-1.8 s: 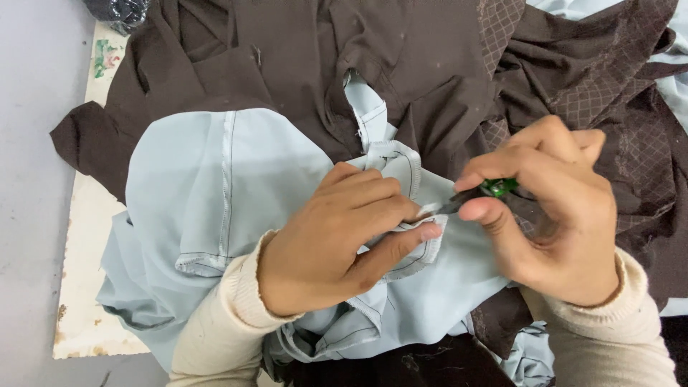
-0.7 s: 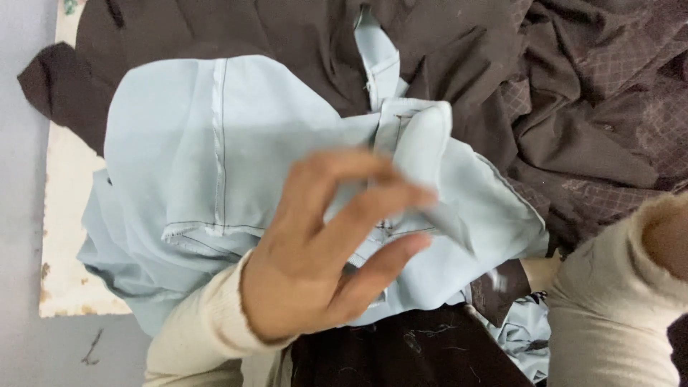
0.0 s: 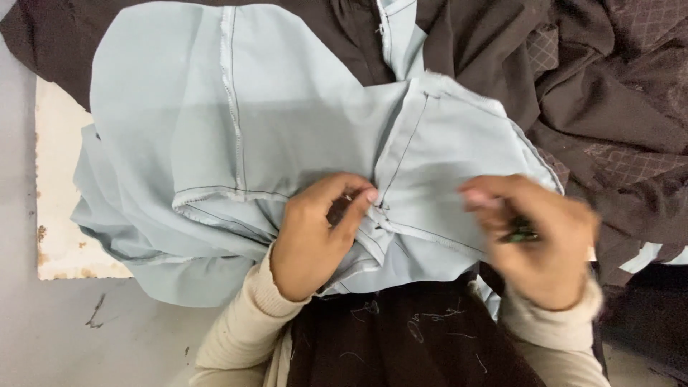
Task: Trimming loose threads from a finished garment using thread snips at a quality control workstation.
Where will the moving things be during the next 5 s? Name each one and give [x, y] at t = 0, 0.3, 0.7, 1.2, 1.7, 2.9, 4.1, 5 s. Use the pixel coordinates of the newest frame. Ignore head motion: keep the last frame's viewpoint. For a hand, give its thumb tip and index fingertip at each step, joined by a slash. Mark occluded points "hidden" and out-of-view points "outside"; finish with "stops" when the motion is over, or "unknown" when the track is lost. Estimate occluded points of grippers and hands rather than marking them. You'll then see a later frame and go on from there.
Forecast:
light blue garment: [306, 156] [303, 151] [307, 151] [308, 151] [308, 150] [322, 156] [314, 151] [315, 151]
green thread snips: [520, 230] [459, 224] [453, 210] [457, 240] [470, 231] [477, 228] [508, 231] [470, 199]
left hand: [370, 192]/[368, 189] [378, 193]/[369, 187] [391, 196]/[391, 180] [370, 183]/[374, 183] [383, 188]/[383, 190] [412, 207]/[400, 192] [406, 220]/[408, 188] [403, 223]/[407, 200]
right hand: [484, 200]/[471, 193] [416, 199]/[411, 192] [406, 191]/[411, 182] [424, 214]/[417, 215] [414, 208]/[416, 195] [440, 212]/[440, 228] [454, 195]/[466, 187] [454, 197]/[463, 185]

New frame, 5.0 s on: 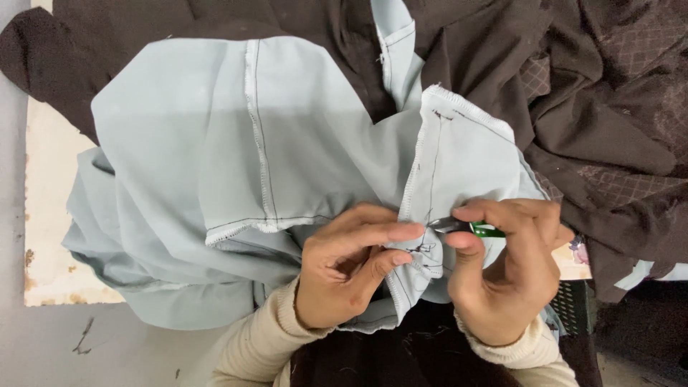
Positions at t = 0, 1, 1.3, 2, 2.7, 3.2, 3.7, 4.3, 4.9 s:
light blue garment: [320, 181] [301, 189] [301, 188] [313, 181] [316, 181] [318, 181] [321, 184] stops
green thread snips: [473, 228] [451, 235] [468, 243] [468, 277] [485, 277] [495, 286] [480, 241] [471, 287] [504, 314]
left hand: [408, 252]/[412, 229] [396, 272]/[393, 232] [396, 271]/[391, 228] [401, 253]/[410, 226] [410, 253]/[411, 223] [411, 256]/[414, 223] [416, 259]/[415, 223] [415, 262]/[409, 210] [424, 258]/[406, 213]
right hand: [458, 226]/[465, 213] [436, 248]/[440, 229] [453, 253]/[456, 240] [451, 289]/[421, 251] [424, 286]/[450, 237] [477, 308]/[470, 251] [449, 263]/[453, 238] [451, 296]/[453, 252] [447, 268]/[456, 258]

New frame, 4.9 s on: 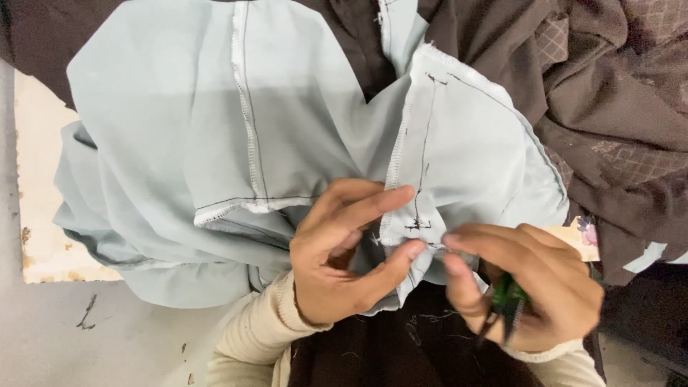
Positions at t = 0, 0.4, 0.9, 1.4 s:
green thread snips: [505, 303] [497, 263] [469, 239] [495, 253]
left hand: [420, 242]/[401, 193] [426, 248]/[423, 210] [414, 246]/[404, 195] [410, 239]/[403, 193]
right hand: [445, 253]/[455, 242] [440, 250]/[440, 253] [457, 249]/[453, 217] [488, 260]/[490, 225]

